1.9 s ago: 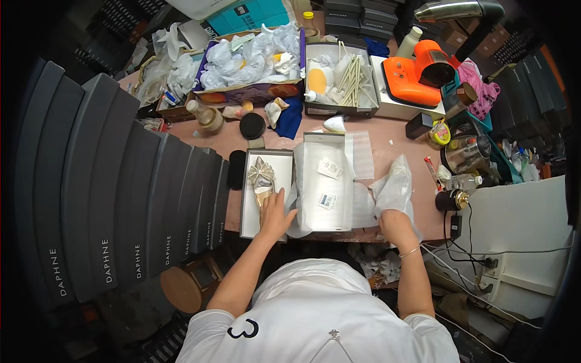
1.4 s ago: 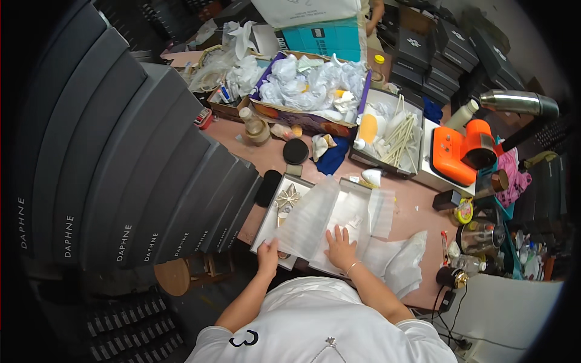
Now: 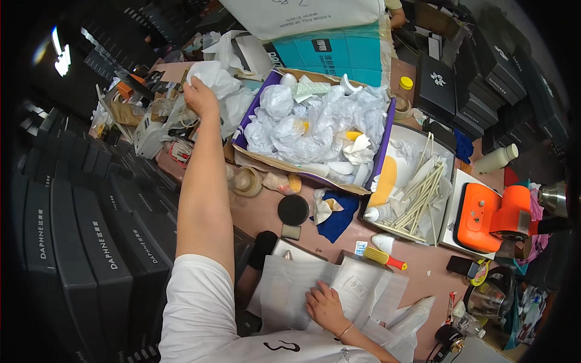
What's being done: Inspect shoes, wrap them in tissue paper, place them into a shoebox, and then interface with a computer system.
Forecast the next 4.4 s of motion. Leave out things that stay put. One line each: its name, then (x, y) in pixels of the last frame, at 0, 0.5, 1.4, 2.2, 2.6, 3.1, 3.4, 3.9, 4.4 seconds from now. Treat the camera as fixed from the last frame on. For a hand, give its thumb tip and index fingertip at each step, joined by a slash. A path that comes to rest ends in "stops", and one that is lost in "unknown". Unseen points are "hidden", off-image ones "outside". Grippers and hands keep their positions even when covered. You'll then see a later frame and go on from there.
gold shoe with bow: (283, 263) (283, 263) (283, 263) outside outside outside outside outside outside
white tissue shoe bag: (212, 79) (319, 302) (210, 344) (224, 340) (249, 356) outside outside outside outside
shoebox base with white interior: (354, 292) (343, 308) stops
left hand: (193, 79)/(194, 84) (264, 242)/(280, 240) (204, 343)/(201, 335) (220, 325)/(220, 323) outside outside outside outside outside
right hand: (307, 306)/(308, 295) (362, 306)/(365, 280) (295, 335)/(297, 329) outside outside outside outside outside outside

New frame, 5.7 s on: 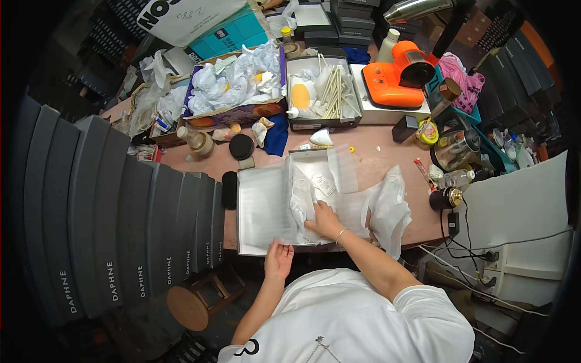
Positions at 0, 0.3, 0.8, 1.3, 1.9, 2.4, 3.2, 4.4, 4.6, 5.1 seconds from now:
white tissue shoe bag: (304, 204) (313, 206) (315, 202) (310, 202) (305, 199) (308, 189) hidden hidden hidden hidden
shoe wrapped in white tissue: (390, 211) (390, 211) (390, 211) (390, 211) (390, 211) (390, 211) (416, 156) (314, 187) (318, 194) hidden
dark gray shoebox lid: (261, 211) (261, 211) (261, 211) (261, 211) (261, 211) (261, 211) (261, 211) (261, 211) (261, 211) (267, 200)
large translucent liner sheet: (267, 205) (265, 205) (267, 194) (267, 194) (268, 202) (312, 195) (301, 221) (301, 221) (301, 221) hidden
small translucent liner sheet: (354, 211) (355, 221) (350, 218) (364, 215) (364, 215) (364, 215) (364, 215) (364, 215) (364, 215) (307, 219)
small striped translucent liner sheet: (342, 169) (342, 169) (342, 169) (342, 169) (342, 169) (342, 169) (342, 169) (342, 169) (342, 169) (314, 173)
left hand: (275, 241)/(280, 238) (249, 230)/(251, 224) (314, 216)/(321, 209) (314, 216)/(317, 211) (287, 239)/(287, 232) (317, 217)/(312, 208) (339, 180)/(352, 178) (293, 181)/(294, 177) (283, 216)/(279, 215) (270, 241)/(272, 237)
right hand: (309, 223)/(314, 200) (347, 206)/(355, 187) (354, 201)/(354, 199) (372, 193)/(376, 182) (306, 222)/(311, 209) (369, 185)/(385, 166) (405, 186)/(391, 168) (318, 224)/(329, 204) (351, 252)/(347, 250) (302, 206)/(304, 186)

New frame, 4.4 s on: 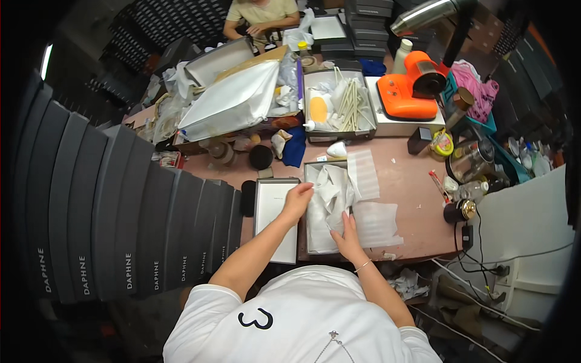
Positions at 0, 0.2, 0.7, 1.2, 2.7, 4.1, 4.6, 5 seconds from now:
dark gray shoebox lid: (275, 218) (275, 218) (282, 209) (332, 205) (341, 194) stops
shoebox base with white interior: (328, 209) (328, 209) (328, 209) (333, 212) (266, 316) hidden hidden hidden
small translucent liner sheet: (377, 223) (377, 223) (320, 228) hidden hidden hidden hidden hidden
small striped translucent liner sheet: (363, 174) (363, 174) (331, 185) hidden hidden hidden hidden hidden
left hand: (311, 191)/(312, 187) (299, 225)/(296, 224) (283, 247)/(286, 243) (309, 225)/(305, 214) (251, 348)/(254, 346) (168, 323)/(170, 322) (140, 277)/(142, 276) (122, 226)/(121, 221)
right hand: (333, 235)/(344, 215) (363, 264)/(359, 261) (318, 216)/(321, 197) (346, 200)/(356, 197) (227, 338)/(221, 334) (161, 281)/(163, 279) (134, 235)/(136, 234) (129, 219)/(131, 218)

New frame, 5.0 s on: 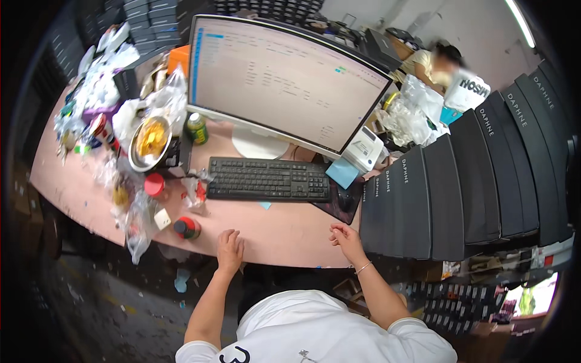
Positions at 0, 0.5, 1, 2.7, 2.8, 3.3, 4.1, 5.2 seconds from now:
white curved monitor: (286, 83) (286, 83) (286, 83) (296, 100) (295, 100) (298, 96) (306, 108) (288, 115)
black monitor: hidden hidden hidden (345, 63) (345, 63) (345, 63) (331, 78) (308, 69)
left hand: (242, 244)/(238, 234) (243, 246)/(237, 229) (246, 247)/(240, 232) (241, 211)/(236, 207) (244, 208)/(239, 207) (283, 132)/(280, 142) (301, 51)/(297, 48) (302, 19)/(298, 11)
right hand: (333, 231)/(330, 229) (343, 195)/(340, 192) (318, 202)/(314, 200) (380, 112)/(366, 106) (379, 113)/(365, 106) (376, 110)/(370, 105) (378, 130)/(373, 128) (384, 148)/(385, 144)

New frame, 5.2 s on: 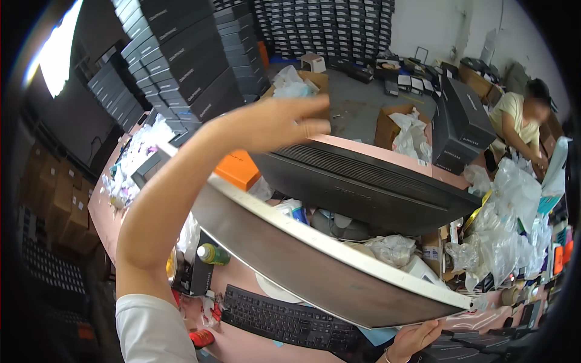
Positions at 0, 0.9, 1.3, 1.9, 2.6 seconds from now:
white curved monitor: (313, 268) (311, 240) (295, 245) (278, 251) (267, 292)
black handheld barcode scanner: (272, 145) (272, 145) (279, 145) (277, 123) (157, 161)
left hand: (318, 123)/(317, 95) (270, 139)/(273, 126) (285, 160)/(285, 161) (273, 136)/(270, 136) (125, 188)/(129, 182)
right hand: (434, 325)/(441, 311) (470, 329)/(476, 309) (469, 335)/(473, 314) (461, 333)/(465, 314) outside

